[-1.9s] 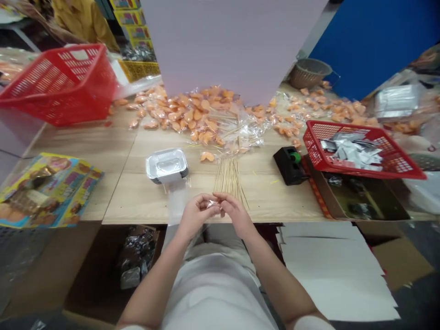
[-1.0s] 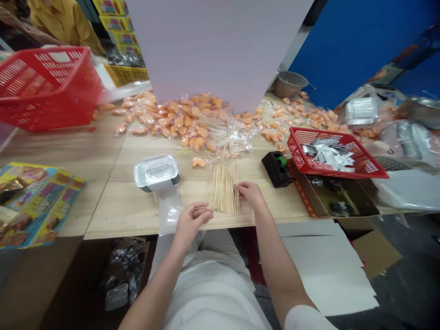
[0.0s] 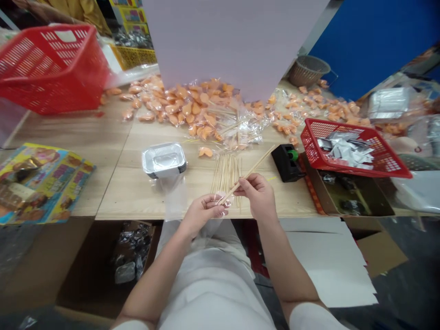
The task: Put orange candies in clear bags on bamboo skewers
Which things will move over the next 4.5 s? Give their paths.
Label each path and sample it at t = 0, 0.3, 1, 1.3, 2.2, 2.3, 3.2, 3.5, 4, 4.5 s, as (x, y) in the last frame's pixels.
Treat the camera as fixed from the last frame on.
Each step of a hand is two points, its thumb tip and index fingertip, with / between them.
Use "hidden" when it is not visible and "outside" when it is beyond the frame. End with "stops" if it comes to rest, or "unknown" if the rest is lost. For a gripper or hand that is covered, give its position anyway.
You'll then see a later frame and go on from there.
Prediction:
clear plastic bag: (219, 205) (224, 205) (221, 217) (218, 217) (231, 219) (237, 218) (238, 226) (244, 227) (240, 224) (232, 232)
small bunch of bamboo skewers: (246, 176) (235, 188) (221, 219) (218, 218) (233, 218) (239, 219) (239, 230) (246, 229) (237, 231) (230, 240)
left hand: (226, 207)/(224, 198) (230, 207)/(227, 200) (228, 202)/(229, 200) (223, 199)/(226, 199) (223, 196)/(226, 200) (224, 193)/(226, 197) (259, 217)/(256, 207) (256, 211)/(252, 211) (255, 211)/(250, 216) (248, 210)/(249, 214)
right hand: (241, 177)/(244, 182) (236, 182)/(239, 174) (232, 195)/(234, 201) (232, 201)/(227, 197) (265, 227)/(264, 235) unknown

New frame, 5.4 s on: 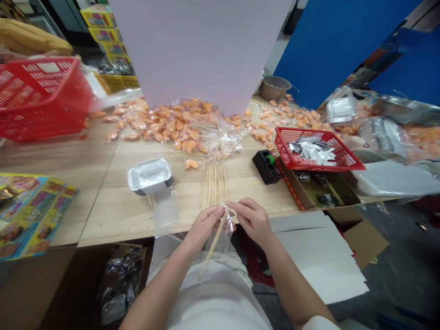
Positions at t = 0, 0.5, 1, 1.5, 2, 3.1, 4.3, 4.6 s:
clear plastic bag: (217, 237) (221, 236) (220, 212) (215, 215) (209, 138) hidden hidden hidden
small bunch of bamboo skewers: (214, 243) (220, 241) (219, 212) (214, 228) (209, 138) hidden hidden hidden
left hand: (226, 206)/(234, 215) (224, 208)/(234, 215) (223, 204)/(227, 212) (219, 203)/(216, 202) (206, 206)/(207, 201) (158, 210)/(163, 206) (155, 185)/(158, 181) (161, 182)/(162, 177)
right hand: (240, 210)/(225, 202) (239, 208)/(226, 203) (232, 202)/(226, 196) (227, 204)/(222, 213) (213, 141)/(210, 148) (173, 201)/(172, 198) (177, 197)/(175, 197) (180, 194)/(177, 196)

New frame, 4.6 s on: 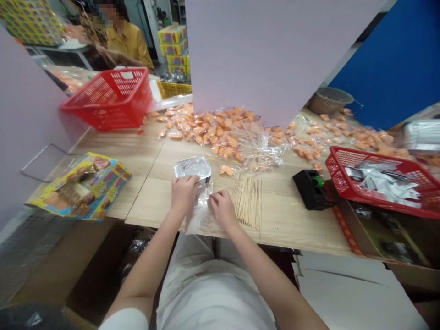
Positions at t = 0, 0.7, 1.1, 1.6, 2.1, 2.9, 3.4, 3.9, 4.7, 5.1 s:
clear plastic bag: (201, 207) (224, 236) (231, 257) (228, 247) (229, 242) (243, 249) (248, 252) (245, 246) (243, 228) (251, 231)
small bunch of bamboo skewers: hidden hidden (259, 207) (260, 211) (268, 211) (324, 212) (275, 214) (252, 239) (241, 235) (248, 232)
left hand: (198, 182)/(200, 178) (240, 230)/(233, 217) (247, 247)/(240, 234) (242, 236)/(237, 228) (243, 235)/(238, 229) (260, 244)/(256, 232) (262, 245)/(264, 238) (263, 237)/(265, 236) (257, 225)/(252, 202) (260, 241)/(259, 206)
right hand: (212, 198)/(209, 199) (235, 224)/(231, 218) (263, 204)/(263, 205) (261, 206)/(260, 206) (266, 204)/(267, 206) (313, 212)/(295, 220) (279, 208)/(265, 202) (254, 214)/(242, 209) (252, 216)/(254, 217) (262, 221)/(262, 224)

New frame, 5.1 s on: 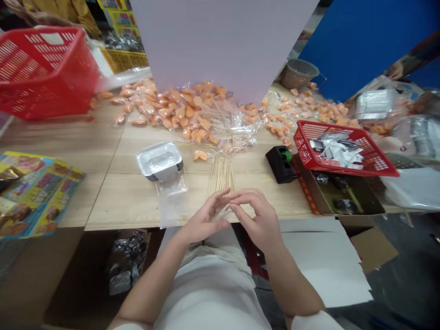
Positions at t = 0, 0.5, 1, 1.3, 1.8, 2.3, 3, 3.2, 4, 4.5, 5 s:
clear plastic bag: (221, 215) (221, 208) (224, 214) (228, 211) (222, 206) (222, 228) (224, 233) (224, 233) (217, 209) (218, 123) hidden
small bunch of bamboo skewers: (217, 218) (217, 214) (223, 217) (222, 222) (221, 230) (220, 239) (219, 242) (219, 241) (213, 222) (218, 123) hidden
left hand: (230, 224)/(230, 189) (221, 203)/(224, 205) (224, 210)/(233, 209) (231, 210)/(234, 212) (231, 206)/(234, 205) (229, 218)/(228, 198) (233, 212)/(234, 214) (231, 207)/(236, 211) (214, 190)/(217, 195) (183, 199)/(186, 193) (166, 191)/(170, 185)
right hand: (231, 205)/(230, 208) (230, 199)/(227, 203) (230, 209)/(222, 206) (261, 204)/(258, 204) (264, 245)/(257, 239) (233, 211)/(232, 210) (247, 210)/(233, 205) (248, 210)/(234, 204) (218, 216)/(218, 220) (219, 127)/(217, 135) (209, 174)/(203, 174)

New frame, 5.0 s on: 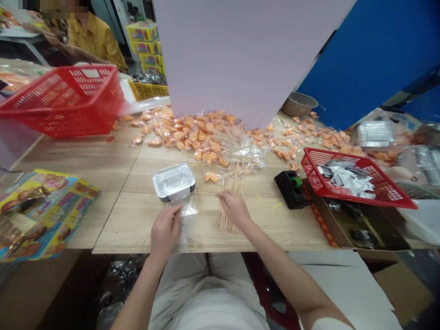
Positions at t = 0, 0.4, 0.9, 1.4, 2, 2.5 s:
bundle of bagged skewers: (241, 151) (236, 148) (235, 147) (232, 150) (233, 141) (236, 137)
left hand: (179, 214)/(183, 207) (194, 229)/(201, 224) stops
right hand: (221, 197)/(214, 196) (250, 149)/(245, 147) (242, 139)/(241, 141) (241, 163)/(234, 141) (240, 156)/(244, 137) (248, 148)/(250, 143)

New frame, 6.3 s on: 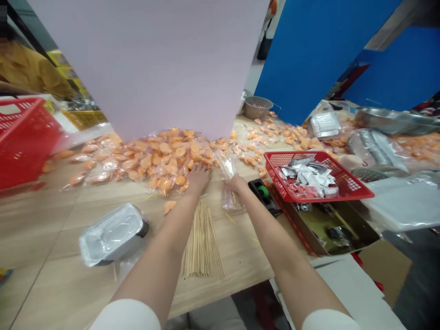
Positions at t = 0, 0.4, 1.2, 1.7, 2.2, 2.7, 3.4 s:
bundle of bagged skewers: (233, 175) (237, 176) (198, 178) (206, 188) (203, 195) stops
pile of wrapped orange candies: (162, 161) (159, 158) (163, 153) (158, 160) stops
left hand: (210, 176)/(210, 170) (200, 169)/(205, 166) (178, 171)/(185, 166) (176, 191)/(186, 183) (198, 266)/(198, 248) (160, 306)/(165, 281) outside

